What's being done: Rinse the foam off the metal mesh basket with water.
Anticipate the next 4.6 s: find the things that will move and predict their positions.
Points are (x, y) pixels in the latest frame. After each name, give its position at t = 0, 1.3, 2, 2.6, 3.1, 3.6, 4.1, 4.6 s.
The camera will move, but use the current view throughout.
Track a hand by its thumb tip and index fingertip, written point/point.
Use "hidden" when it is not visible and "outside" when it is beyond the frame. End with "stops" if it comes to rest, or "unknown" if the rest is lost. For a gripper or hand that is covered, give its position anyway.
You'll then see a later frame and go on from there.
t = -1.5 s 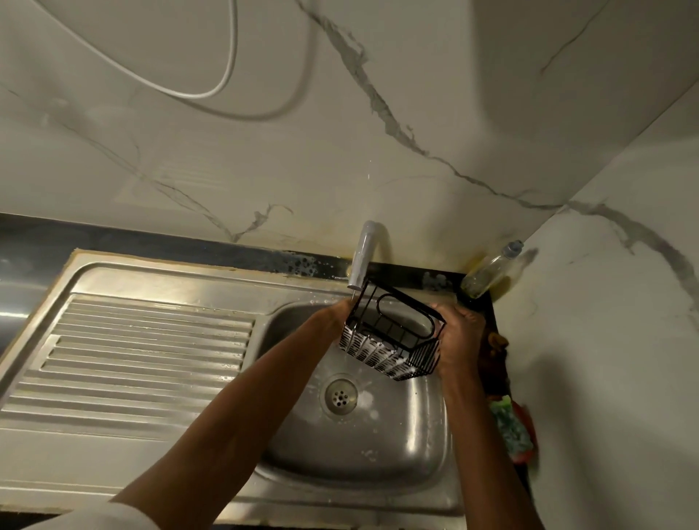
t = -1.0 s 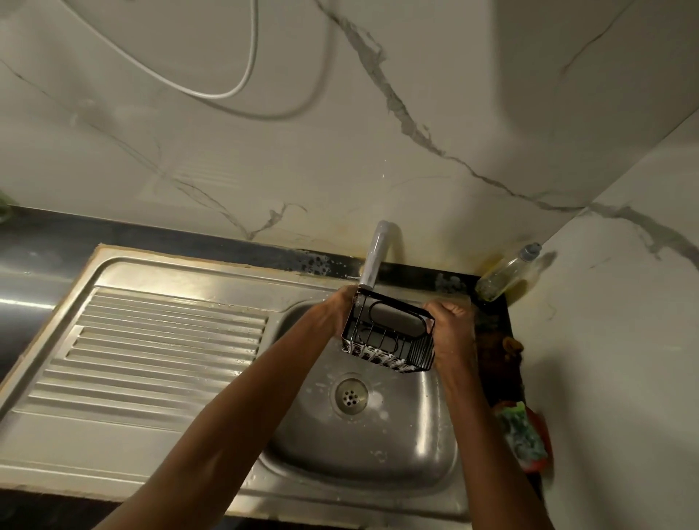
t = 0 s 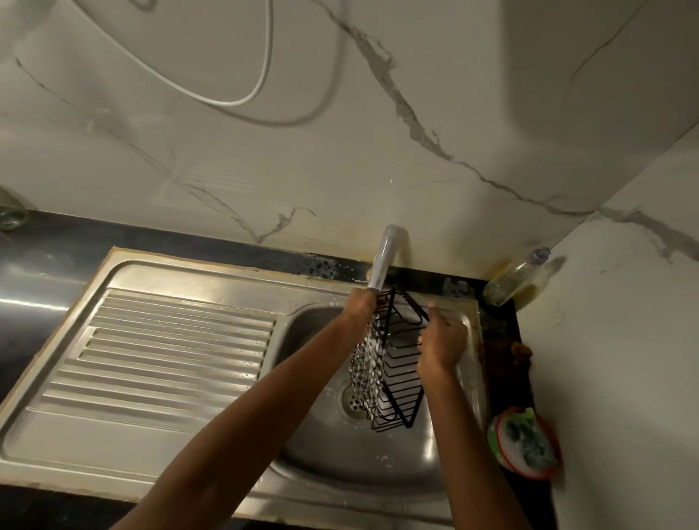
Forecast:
black wire mesh basket: (389, 358) (383, 340) (395, 339) (399, 336) (394, 331) (378, 339) (403, 337) (378, 336)
left hand: (376, 293)/(383, 300) (370, 293)/(386, 307) (378, 300)/(395, 319) unknown
right hand: (422, 307)/(416, 324) (409, 301)/(388, 311) (415, 307)/(394, 317) (428, 308)/(402, 320) (416, 305)/(395, 315) (406, 303)/(386, 308) (444, 305)/(424, 307) (401, 300)/(384, 298)

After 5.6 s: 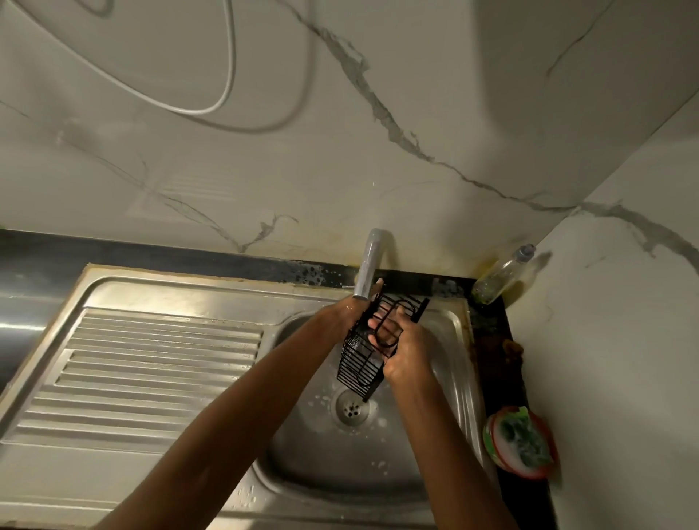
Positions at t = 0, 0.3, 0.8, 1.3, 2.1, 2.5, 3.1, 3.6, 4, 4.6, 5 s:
black wire mesh basket: (376, 343) (376, 345) (375, 342) (363, 340) (366, 348) (377, 343) (373, 341) (396, 334) (382, 339) (376, 351) (379, 343)
left hand: (384, 283)/(383, 310) (365, 300)/(376, 313) (360, 319)/(366, 335) (369, 292)/(372, 301) (370, 290)/(380, 310) (375, 292)/(381, 314) (357, 313)/(371, 338) (366, 304)/(377, 322) (363, 293)/(372, 315) (355, 302)/(376, 325) (368, 293)/(381, 318)
right hand: (395, 310)/(380, 310) (410, 309)/(384, 312) (420, 305)/(396, 310) (413, 306)/(383, 302) (412, 295)/(386, 304) (417, 296)/(391, 310) (403, 298)/(374, 315) (444, 299)/(411, 312) (418, 303)/(389, 320) (409, 318)/(382, 337) (421, 307)/(392, 322)

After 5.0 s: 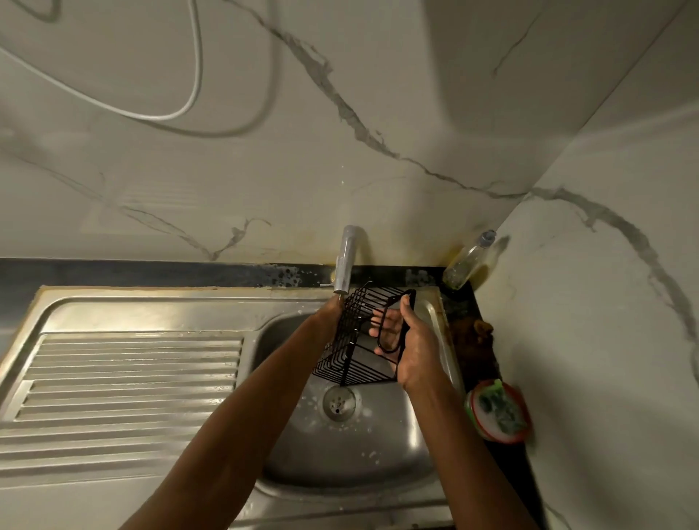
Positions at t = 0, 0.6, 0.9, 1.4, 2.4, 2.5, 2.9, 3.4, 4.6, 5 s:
black wire mesh basket: (364, 335) (353, 337) (362, 334) (378, 336) (359, 345) (362, 345) (380, 348) (357, 340) (369, 370) (371, 366)
left hand: (348, 289)/(363, 312) (344, 298)/(353, 320) (347, 320)/(352, 330) (328, 300)/(341, 321) (329, 323)/(329, 335) (336, 330)/(333, 341) (350, 317)/(348, 337) (330, 294)/(323, 320) (317, 301)/(328, 320) (326, 292)/(331, 318)
right hand: (401, 297)/(375, 313) (381, 296)/(360, 295) (390, 295)/(372, 294) (422, 321)/(409, 315) (400, 320)/(389, 326) (400, 319)/(389, 326) (410, 321)/(398, 323) (380, 316)/(369, 324) (379, 325)/(387, 344) (370, 327)/(403, 350)

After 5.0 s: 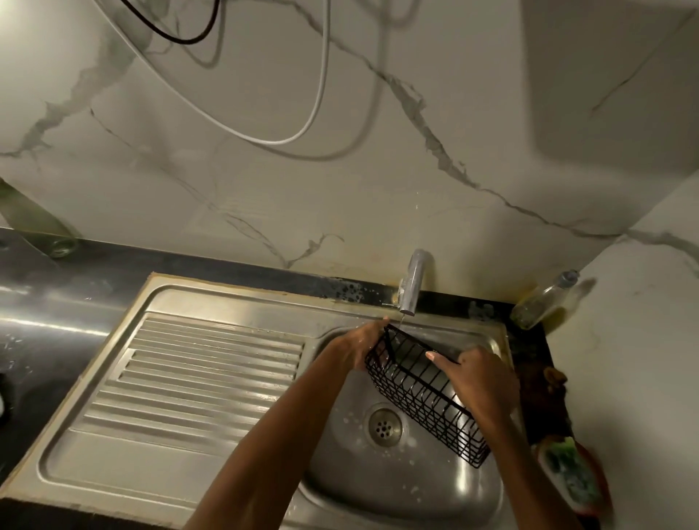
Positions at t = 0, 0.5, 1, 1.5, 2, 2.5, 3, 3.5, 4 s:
black wire mesh basket: (427, 393) (448, 391) (431, 386) (423, 388) (415, 387) (413, 392) (419, 390) (419, 385) (408, 389)
left hand: (388, 311)/(388, 338) (408, 329)/(407, 349) (381, 327)/(396, 343) (389, 327)/(391, 330) (390, 333)/(390, 334) (385, 332)/(389, 341) (392, 327)/(390, 334) (410, 323)/(389, 317) (395, 333)/(411, 363)
right hand: (431, 352)/(464, 381) (460, 359)/(500, 393) (469, 354)/(473, 393) (463, 362)/(455, 383) (454, 365)/(451, 383) (451, 370)/(450, 386) (457, 365)/(455, 380) (464, 363)/(456, 383) (421, 335)/(405, 345)

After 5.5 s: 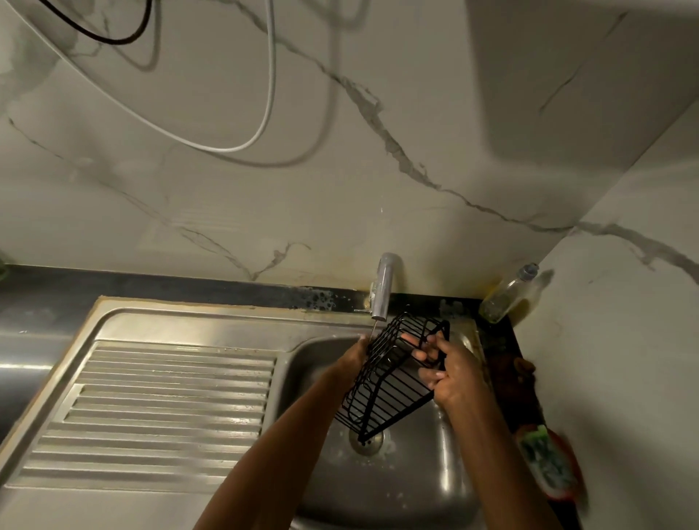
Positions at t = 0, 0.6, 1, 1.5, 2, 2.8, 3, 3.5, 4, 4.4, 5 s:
black wire mesh basket: (391, 377) (377, 371) (396, 368) (383, 369) (389, 372) (388, 369) (390, 375) (395, 375) (382, 380) (406, 370) (399, 353)
left hand: (377, 338)/(390, 354) (380, 320)/(394, 342) (356, 358)/(365, 374) (359, 345)/(366, 365) (368, 356)/(370, 372) (370, 329)/(388, 343) (366, 331)/(392, 346) (378, 338)/(402, 353) (365, 326)/(387, 347) (365, 340)/(384, 353) (332, 337)/(353, 361)
right hand: (435, 337)/(428, 344) (414, 334)/(405, 339) (440, 334)/(437, 342) (420, 327)/(417, 336) (427, 338)/(426, 347) (418, 331)/(415, 342) (417, 337)/(413, 349) (422, 337)/(417, 349) (413, 337)/(410, 348) (448, 327)/(446, 340) (459, 338)/(454, 349)

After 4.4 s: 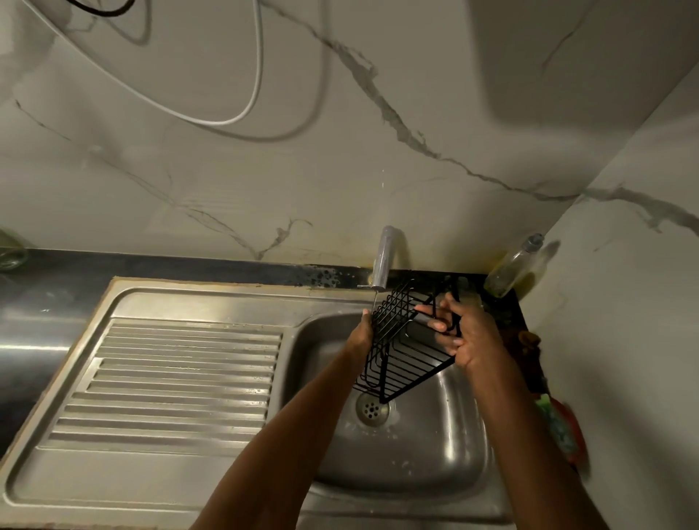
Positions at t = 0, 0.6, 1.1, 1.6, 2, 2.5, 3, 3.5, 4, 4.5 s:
black wire mesh basket: (406, 341) (400, 325) (426, 338) (412, 332) (420, 335) (422, 334) (423, 337) (408, 345) (331, 335) (306, 342)
left hand: (367, 314)/(386, 327) (335, 311)/(356, 335) (381, 321)/(382, 336) (367, 320)/(370, 333) (374, 309)/(379, 327) (358, 326)/(369, 327) (371, 326)/(374, 334) (347, 299)/(369, 326) (257, 306)/(266, 342) (241, 317)/(255, 354)
right hand: (447, 297)/(445, 309) (458, 308)/(454, 319) (489, 328)/(483, 332) (468, 320)/(468, 328) (480, 323)/(477, 329) (485, 324)/(484, 334) (487, 327)/(480, 331) (474, 342)/(464, 354) (388, 300)/(375, 313) (362, 282)/(375, 294)

